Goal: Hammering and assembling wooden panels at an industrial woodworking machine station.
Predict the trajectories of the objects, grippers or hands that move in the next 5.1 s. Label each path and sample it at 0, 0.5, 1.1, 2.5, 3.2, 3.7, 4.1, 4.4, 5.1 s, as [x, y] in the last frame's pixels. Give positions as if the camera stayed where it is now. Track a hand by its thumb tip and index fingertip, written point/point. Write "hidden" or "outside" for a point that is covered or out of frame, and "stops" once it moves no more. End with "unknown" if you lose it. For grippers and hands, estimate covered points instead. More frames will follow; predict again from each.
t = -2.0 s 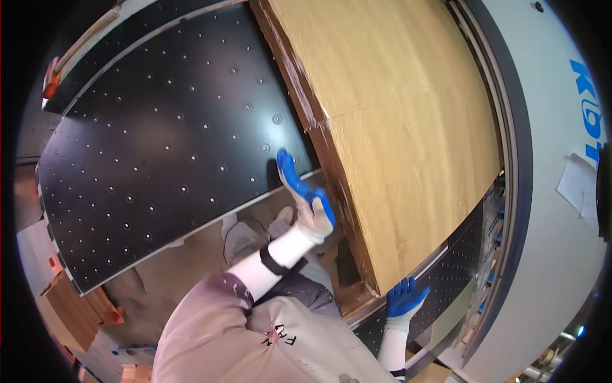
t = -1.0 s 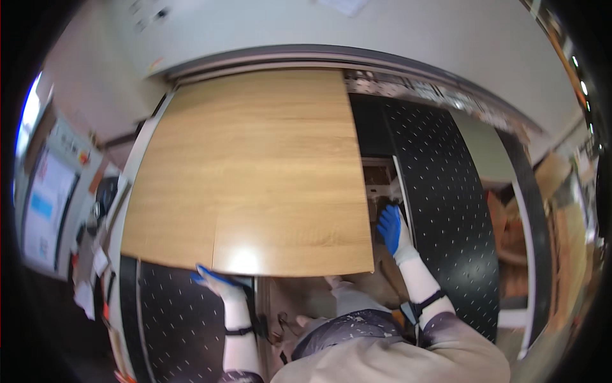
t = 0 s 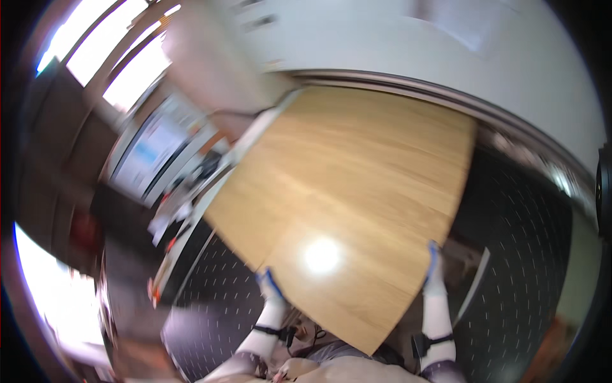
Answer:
claw hammer with orange and black handle: [176, 239] [176, 239] [175, 245] [479, 206] [471, 174] [467, 172] [471, 164] [470, 167] [455, 156]
left hand: [262, 267]/[266, 260] [208, 262]/[196, 257] [199, 239]/[191, 232] [423, 252]/[430, 217] [434, 211]/[435, 175] [435, 203]/[431, 168] [433, 201]/[430, 167] unknown
right hand: [427, 240]/[419, 237] [468, 252]/[471, 247] [349, 272]/[368, 243] [468, 200]/[473, 194] [461, 169]/[468, 161] [461, 163]/[465, 155] [464, 156]/[465, 148] [458, 153]/[460, 146] [460, 150]/[461, 145]

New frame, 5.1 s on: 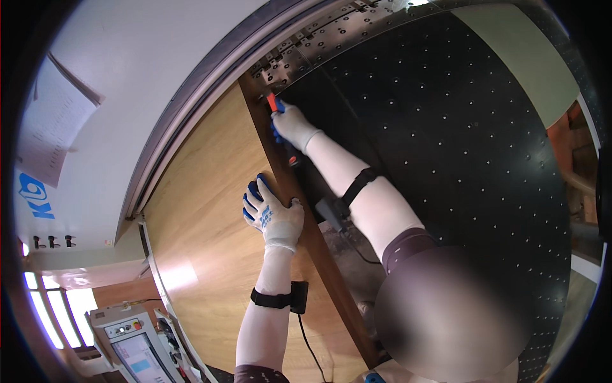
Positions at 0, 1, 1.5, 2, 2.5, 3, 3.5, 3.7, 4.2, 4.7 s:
claw hammer with orange and black handle: [280, 123] [313, 159] [339, 195] [341, 197] [340, 197] [338, 203] [325, 199] [322, 200] [323, 193] [328, 188]
left hand: [303, 196]/[267, 172] [307, 213]/[266, 187] [342, 286]/[308, 258] [339, 285]/[305, 256] [341, 284]/[307, 255] [343, 283]/[309, 254] unknown
right hand: [284, 106]/[282, 97] [318, 173]/[319, 151] [339, 237]/[344, 208] [334, 238]/[338, 211] [335, 232]/[338, 205] [340, 226]/[344, 203] [329, 231]/[334, 205] [326, 232]/[330, 207] [323, 232]/[325, 207] [323, 225]/[330, 198]

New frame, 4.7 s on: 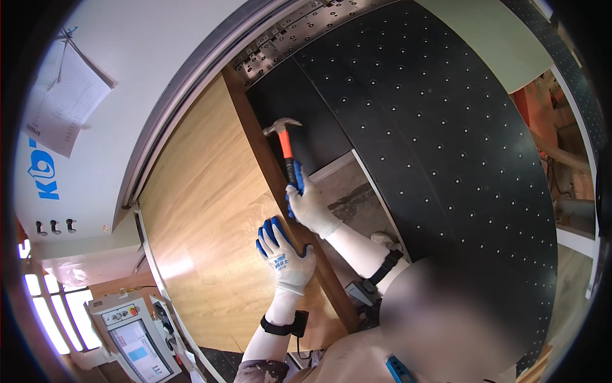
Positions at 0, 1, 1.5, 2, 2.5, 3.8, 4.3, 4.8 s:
claw hammer with orange and black handle: [289, 161] [292, 161] [328, 117] hidden hidden hidden hidden hidden
black computer mouse: hidden hidden [160, 315] [160, 315] [157, 303] [158, 295] [160, 310] [160, 305]
left hand: [307, 247]/[272, 219] [310, 242]/[276, 215] [282, 285]/[260, 272] [247, 337]/[241, 340] [246, 336]/[243, 338] [236, 332]/[228, 331] stops
right hand: [286, 192]/[292, 170] [293, 181]/[292, 166] [343, 114]/[346, 93] [167, 280]/[158, 270] [165, 301]/[156, 295] [163, 302]/[154, 298] [170, 326]/[158, 320] [186, 342]/[175, 334]

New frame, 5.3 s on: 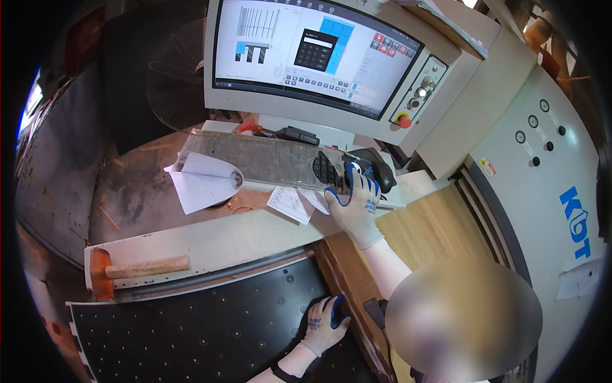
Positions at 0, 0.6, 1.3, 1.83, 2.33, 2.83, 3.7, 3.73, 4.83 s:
claw hammer with orange and black handle: hidden hidden [483, 365] [470, 362] [470, 363] [471, 356] [475, 343] [475, 342] [486, 321]
left hand: [346, 318]/[337, 297] [346, 318]/[337, 296] [324, 309]/[311, 295] outside/[469, 368] [452, 373]/[474, 353] [451, 373]/[473, 353] [453, 373]/[475, 354] [453, 372]/[475, 354] [452, 378]/[472, 357]
right hand: [327, 194]/[350, 167] [341, 198]/[363, 173] [480, 372]/[482, 372] [471, 363]/[472, 365] [471, 369]/[469, 365] [473, 361]/[472, 357] [479, 346]/[477, 343] [479, 345]/[476, 343] [489, 324]/[490, 321]

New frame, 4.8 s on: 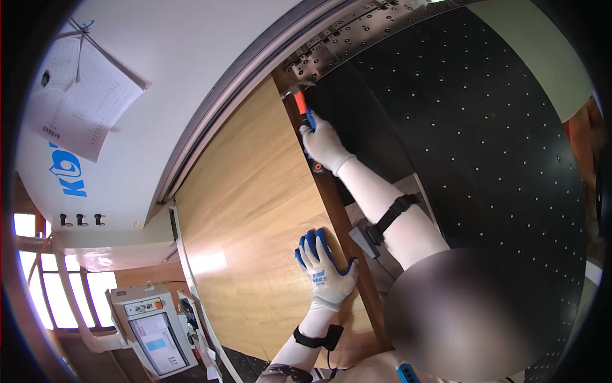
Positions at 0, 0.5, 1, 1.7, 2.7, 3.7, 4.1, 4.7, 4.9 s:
claw hammer with orange and black handle: [306, 122] [327, 136] [406, 241] [412, 344] [319, 343] [270, 319] [274, 321] [279, 319] [286, 312]
left hand: [353, 261]/[320, 231] [353, 263]/[320, 232] [336, 255]/[310, 232] [304, 351]/[321, 333] [303, 332]/[309, 321] [294, 345]/[271, 328] unknown
right hand: [303, 126]/[307, 111] [325, 140]/[330, 130] [405, 255]/[403, 235] [409, 355]/[413, 337] [332, 359]/[323, 339] [283, 331]/[265, 317] [285, 333]/[270, 320] [292, 330]/[274, 316] [297, 327]/[286, 308]

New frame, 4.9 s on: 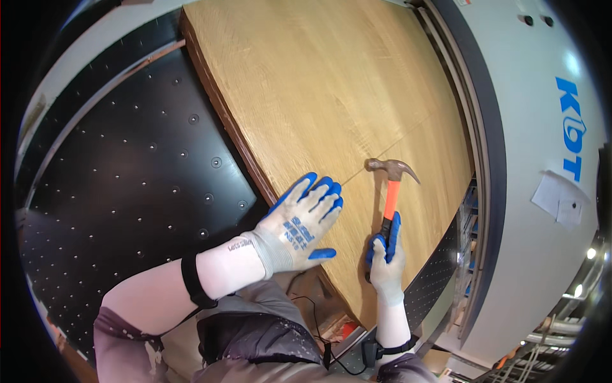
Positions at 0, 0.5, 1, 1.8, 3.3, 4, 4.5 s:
claw hammer with orange and black handle: [387, 219] [388, 219] [228, 197] [218, 106] [438, 236] [453, 199] [459, 167]
left hand: [331, 250]/[334, 201] [338, 245]/[337, 199] [342, 219]/[297, 188] [340, 223]/[295, 184] [397, 110]/[402, 82] [401, 90]/[405, 66] unknown
right hand: [376, 240]/[391, 217] [376, 242]/[393, 218] [276, 233]/[235, 202] [244, 136]/[234, 115] [435, 243]/[434, 236] [450, 202]/[450, 196] [456, 167]/[454, 164]

